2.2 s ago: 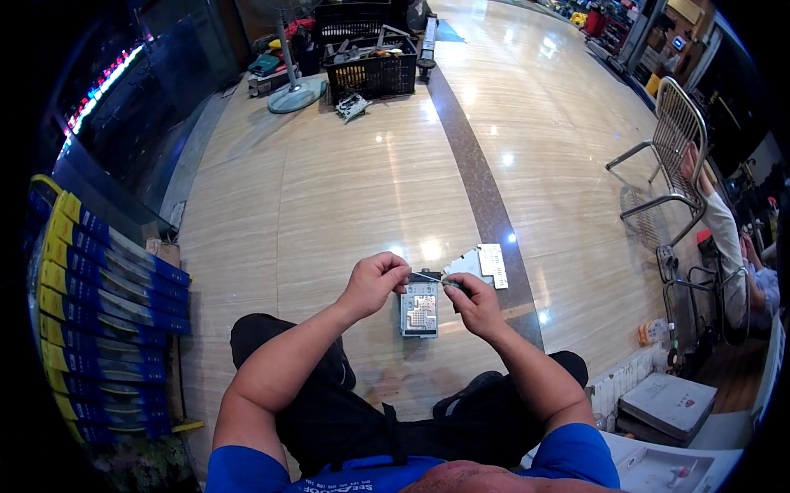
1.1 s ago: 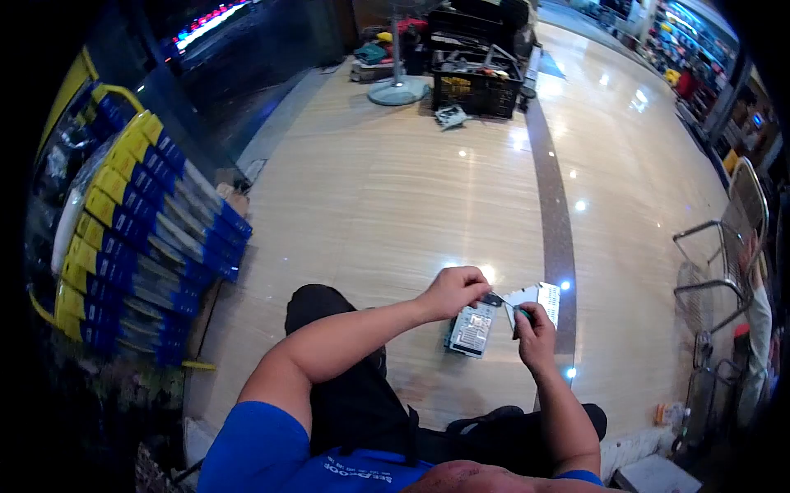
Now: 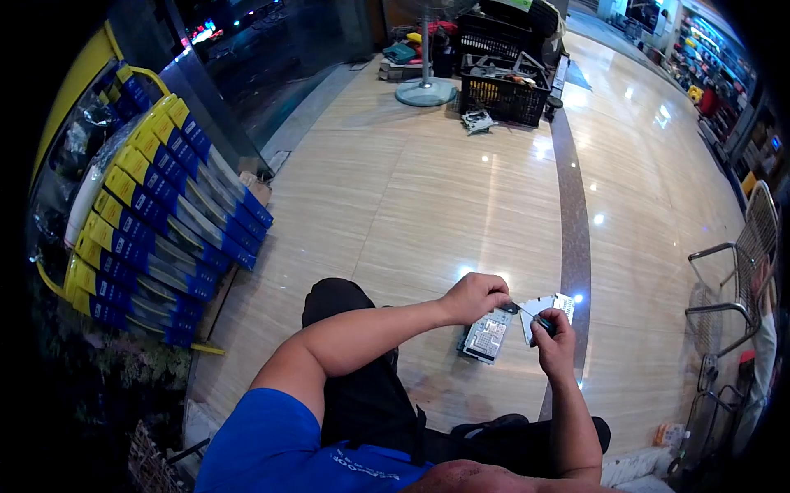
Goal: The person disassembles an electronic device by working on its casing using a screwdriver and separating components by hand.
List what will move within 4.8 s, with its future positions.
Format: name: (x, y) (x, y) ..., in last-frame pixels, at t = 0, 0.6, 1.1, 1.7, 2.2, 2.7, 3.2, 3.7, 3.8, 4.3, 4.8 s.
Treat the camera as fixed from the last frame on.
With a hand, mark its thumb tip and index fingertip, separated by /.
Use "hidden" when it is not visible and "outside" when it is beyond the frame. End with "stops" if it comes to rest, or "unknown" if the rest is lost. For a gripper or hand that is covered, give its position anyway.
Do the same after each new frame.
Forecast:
left hand: (507, 299)/(505, 298) (507, 300)/(506, 300) (509, 298)/(509, 301) (507, 292)/(511, 293) (507, 287)/(510, 288) (500, 266)/(501, 283) (507, 278)/(506, 293) (509, 284)/(504, 297) (508, 286)/(503, 298) (506, 289)/(501, 301) (506, 292)/(500, 303)

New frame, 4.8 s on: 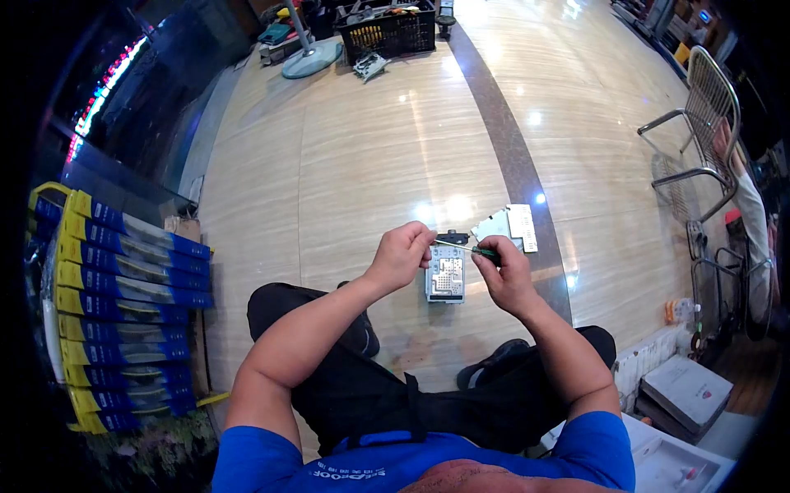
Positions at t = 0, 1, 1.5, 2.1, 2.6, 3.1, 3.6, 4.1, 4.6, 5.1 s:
left hand: (432, 233)/(431, 246) (432, 237)/(435, 246) (432, 235)/(433, 242) (432, 235)/(433, 241) (432, 238)/(433, 243) (433, 240)/(437, 241) (432, 235)/(437, 230) (434, 235)/(438, 235) stops

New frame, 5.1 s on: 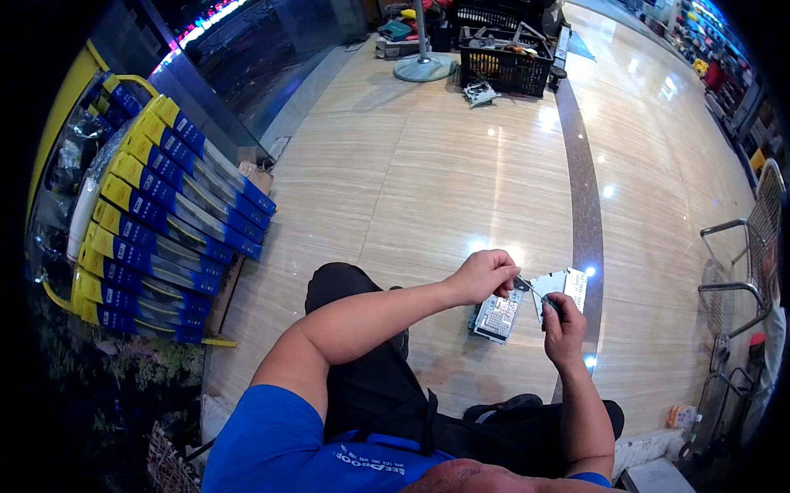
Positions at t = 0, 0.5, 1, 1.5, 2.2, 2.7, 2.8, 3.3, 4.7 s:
green-handled screwdriver: (544, 298) (536, 299) (534, 307) (541, 322) (522, 319) (528, 316) (529, 315) (535, 312) (539, 304)
left hand: (515, 269)/(514, 277) (515, 270)/(512, 277) (521, 290)/(512, 304) (521, 303)/(525, 319) (510, 310)/(516, 326) (510, 335)/(510, 354) (514, 401)/(508, 417) outside outside
right hand: (545, 306)/(548, 300) (542, 307)/(541, 301) (528, 315)/(534, 304) (534, 325)/(536, 317) (521, 332)/(524, 331) (529, 325)/(530, 319) (537, 319)/(537, 314) stops

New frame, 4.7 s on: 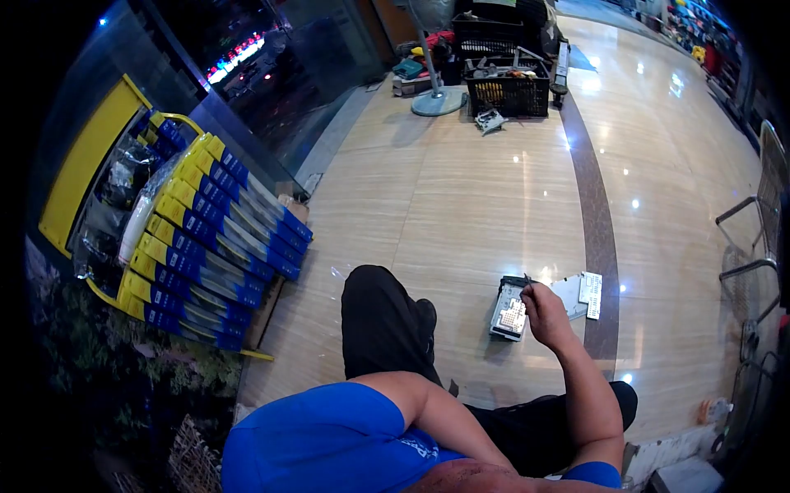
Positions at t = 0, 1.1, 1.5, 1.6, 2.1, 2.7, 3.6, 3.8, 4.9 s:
left hand: outside (448, 459)/(445, 451) (467, 470)/(471, 467) (466, 470)/(469, 467) (462, 473)/(482, 472) (454, 464)/(468, 468) (462, 470)/(480, 470) (451, 460)/(471, 460) (446, 464)/(473, 464)

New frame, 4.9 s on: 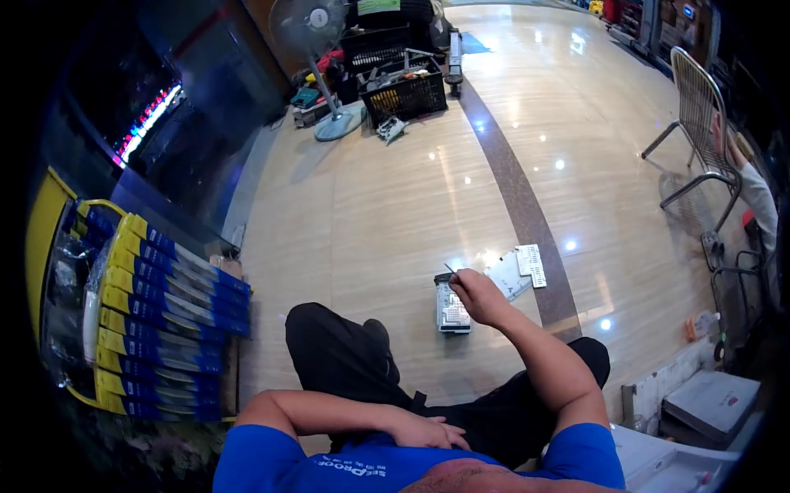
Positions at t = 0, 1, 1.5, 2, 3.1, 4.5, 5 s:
left hand: (433, 469)/(462, 460) (455, 473)/(481, 464) (465, 471)/(487, 464) (459, 471)/(482, 465) (462, 465)/(480, 463) (464, 468)/(482, 467) (443, 407)/(435, 405)

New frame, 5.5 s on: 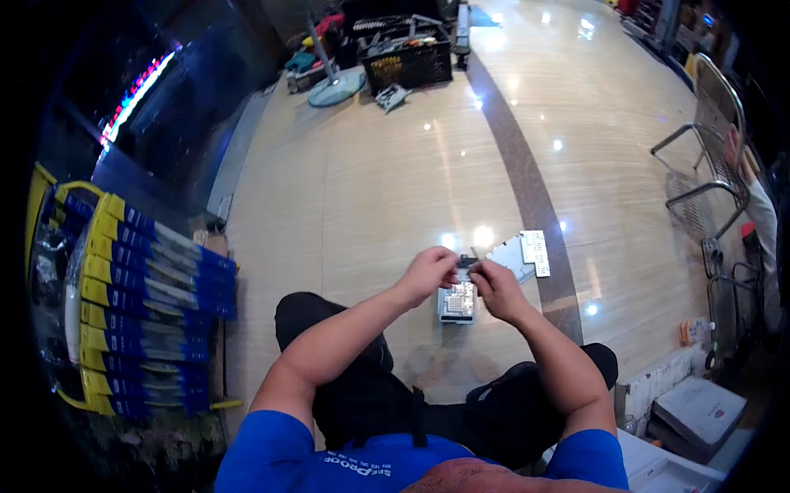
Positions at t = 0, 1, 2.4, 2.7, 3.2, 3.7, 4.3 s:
left hand: (456, 256)/(458, 265) (462, 277)/(458, 287) stops

